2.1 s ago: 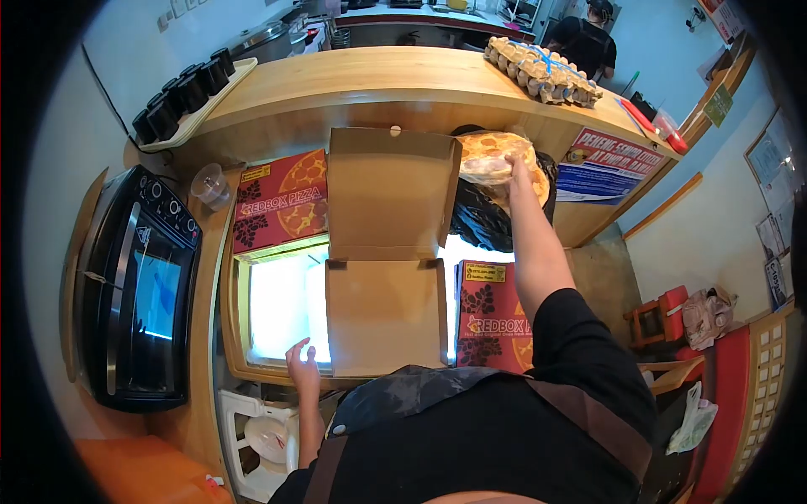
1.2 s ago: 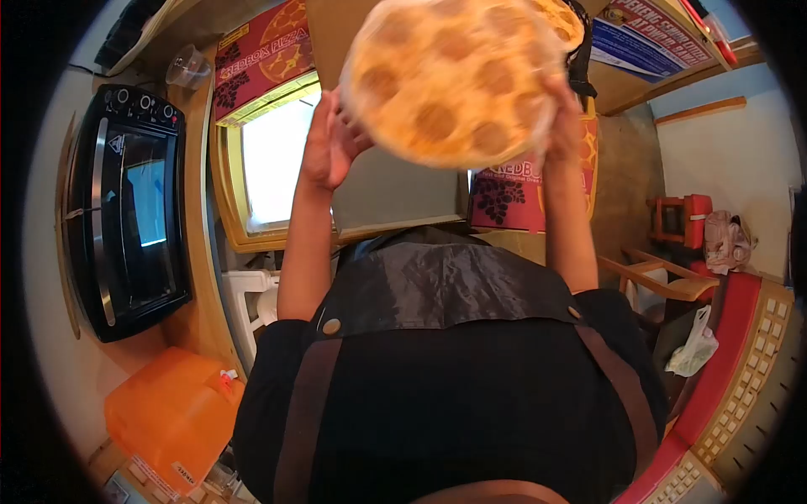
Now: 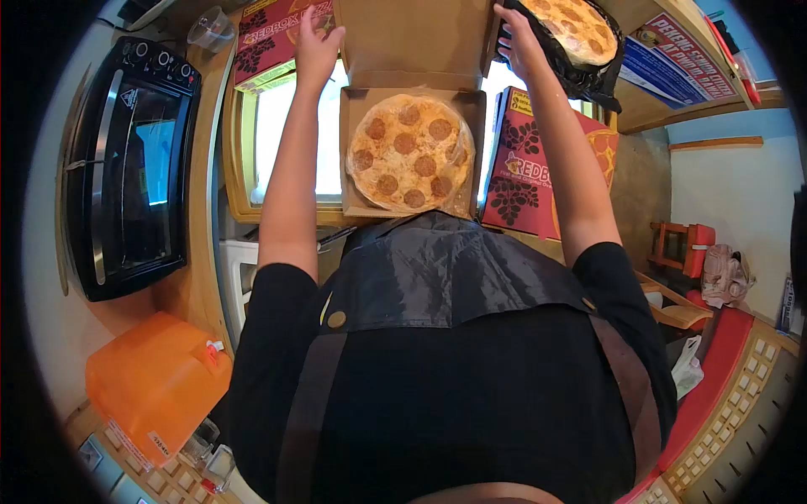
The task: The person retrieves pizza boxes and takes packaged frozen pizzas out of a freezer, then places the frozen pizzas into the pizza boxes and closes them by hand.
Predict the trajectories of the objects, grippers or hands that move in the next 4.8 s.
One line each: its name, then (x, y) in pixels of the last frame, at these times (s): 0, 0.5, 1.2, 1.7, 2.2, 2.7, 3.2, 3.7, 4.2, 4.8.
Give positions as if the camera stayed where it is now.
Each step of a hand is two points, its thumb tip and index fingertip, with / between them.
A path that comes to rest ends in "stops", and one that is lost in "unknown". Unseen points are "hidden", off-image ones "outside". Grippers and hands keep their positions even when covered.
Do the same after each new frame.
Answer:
red cardboard pizza box: (412, 107) (410, 123) (410, 155) (408, 153) (382, 128) (566, 158) (553, 163) (561, 163) stops
red cardboard pizza box: (280, 35) (280, 35) (280, 35) (280, 35) (280, 35) (280, 35) (293, 26) stops
left hand: (344, 29)/(314, 8) (305, 147)/(301, 106) (360, 220)/(343, 172) (358, 194)/(337, 175) (323, 172)/(323, 165) (511, 179)/(487, 150) (311, 66)/(297, 34) (287, 59)/(285, 52) (285, 62)/(283, 57) (286, 70)/(281, 66)
right hand: (501, 9)/(505, 15) (526, 99)/(502, 80) (461, 207)/(449, 177) (448, 210)/(449, 175) (457, 164)/(502, 121) (613, 185)/(633, 172) (607, 184)/(635, 176) (594, 153)/(619, 138) (567, 148)/(581, 127) (578, 161)/(590, 142)

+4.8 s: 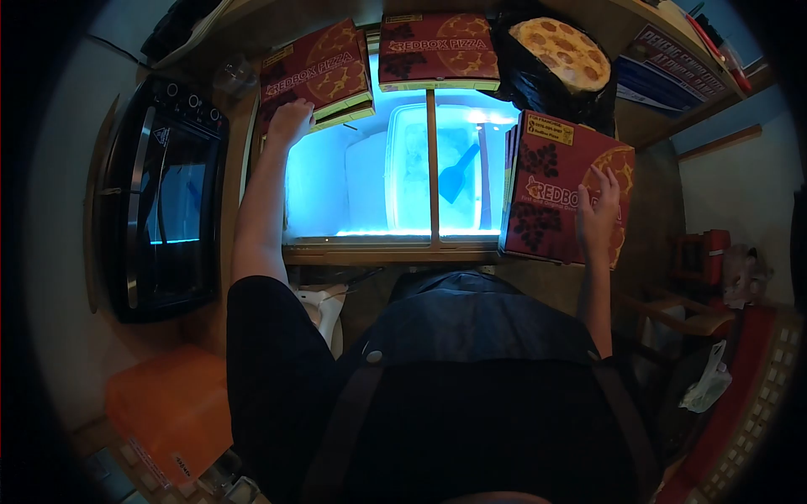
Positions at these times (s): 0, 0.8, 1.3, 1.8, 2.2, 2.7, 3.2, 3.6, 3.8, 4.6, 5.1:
red cardboard pizza box: (315, 76) (383, 131) (412, 181) (405, 173) (380, 167) (375, 184) (427, 150) (432, 114) stops
plastic-wrapped pepperoni pizza: (561, 53) (561, 53) (561, 53) (561, 53) (561, 53) (561, 53) (561, 53) (561, 53) (561, 50) (567, 32) (477, 94)
left hand: (312, 119)/(307, 115) (389, 158)/(387, 159) (425, 212)/(425, 204) (396, 187)/(400, 176) (368, 153)/(356, 149) (309, 95)/(294, 99) (409, 2)/outside (398, 65)/(402, 40) (360, 135)/(348, 111) (365, 180)/(350, 154) (377, 124)/(397, 118)
right hand: (584, 187)/(593, 168) (573, 183)/(579, 162) (456, 221)/(434, 190) (435, 210)/(404, 185) (398, 169)/(378, 146) (447, 243)/(437, 235) (453, 227)/(446, 214) (584, 76)/(587, 85) (577, 70)/(581, 77) (588, 28)/(589, 32) (547, 95)/(532, 76)

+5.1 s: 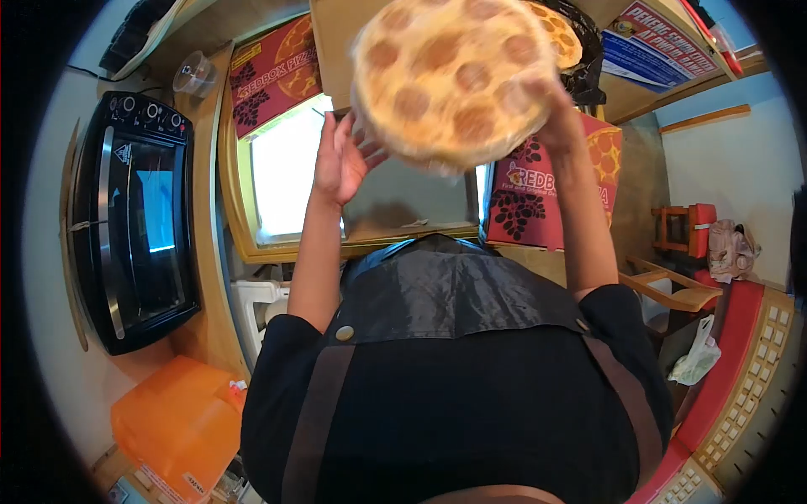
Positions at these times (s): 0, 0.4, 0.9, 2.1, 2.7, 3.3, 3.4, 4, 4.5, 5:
red cardboard pizza box: (406, 189) (406, 189) (408, 110) (401, 187) (388, 176) (388, 172) (384, 172) (564, 165) (558, 174) (557, 172)
red cardboard pizza box: (274, 76) (274, 76) (274, 76) (274, 76) (274, 76) (274, 76) (274, 76) (274, 76) (274, 76) (286, 94)
plastic-wrapped pepperoni pizza: (451, 78) (395, 163) (410, 167) hidden hidden hidden hidden hidden hidden hidden
left hand: (341, 119)/(364, 109) (354, 169)/(346, 154) (365, 166)/(348, 138) (335, 219)/(334, 179) (377, 245)/(350, 184) (338, 192)/(332, 185) (332, 188)/(334, 184) (505, 164)/(484, 147) (457, 134)/(436, 103) (298, 159)/(295, 129)
right hand: (531, 79)/(514, 57) (432, 178)/(442, 162) (464, 40)/(505, 28) (450, 251)/(424, 187) (428, 223)/(402, 186) (443, 174)/(462, 174) (441, 175)/(455, 175) (634, 203)/(632, 197) (616, 206)/(627, 194) (605, 150)/(622, 133)

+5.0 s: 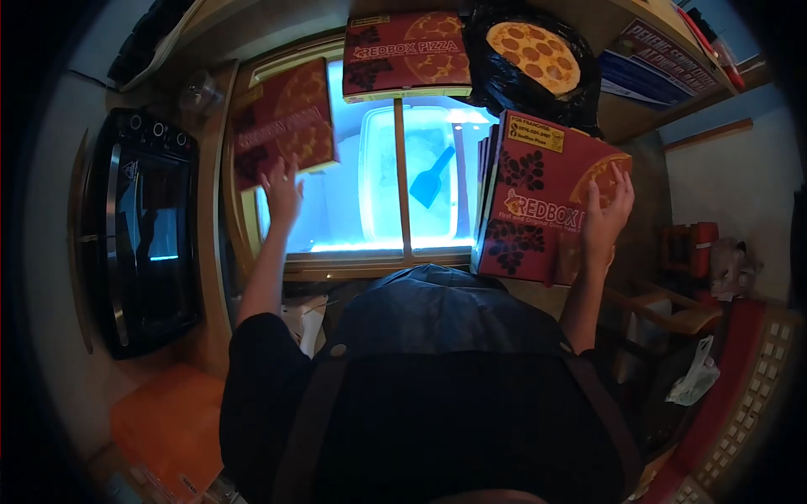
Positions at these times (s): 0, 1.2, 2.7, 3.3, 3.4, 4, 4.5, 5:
red cardboard pizza box: (284, 123) (373, 191) (378, 150) (380, 152) (386, 165) (386, 165) (386, 165) (381, 148)
plastic-wrapped pepperoni pizza: (533, 57) (533, 57) (530, 53) (522, 27) (519, 24) (512, 14) (306, 236) (370, 209)
left hand: (298, 183)/(295, 154) (368, 227)/(366, 224) (354, 14)/outside (353, 18)/outside (353, 19)/outside (309, 202)/(287, 189) (295, 262)/(289, 249) (350, 202)/(343, 189)
right hand: (594, 182)/(613, 164) (418, 257)/(388, 230) (554, 69)/(558, 71) (548, 22)/(546, 26) (541, 8)/(538, 13) outside (340, 162)/(335, 157) (400, 46)/(412, 29)

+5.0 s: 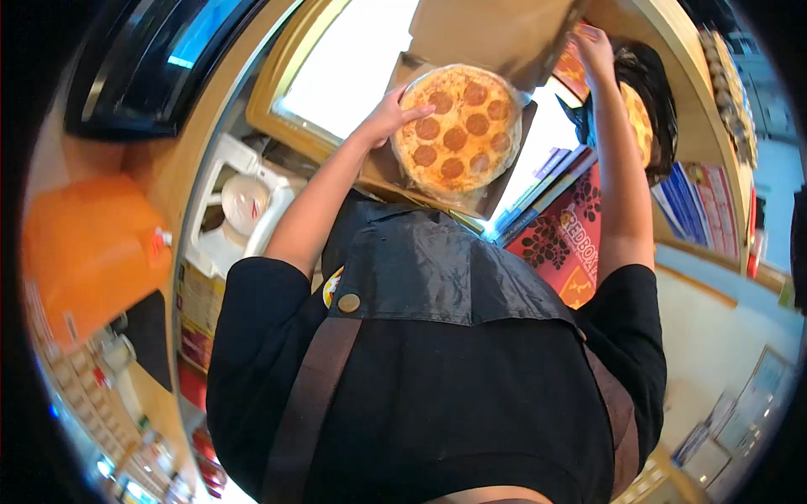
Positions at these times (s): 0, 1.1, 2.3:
red cardboard pizza box: (482, 88) (464, 130) (424, 106)
left hand: (435, 110)/(428, 95) (384, 94)/(398, 70) (376, 156)/(387, 102)
right hand: (567, 32)/(581, 28) (560, 196)/(563, 138) (435, 178)/(463, 144)

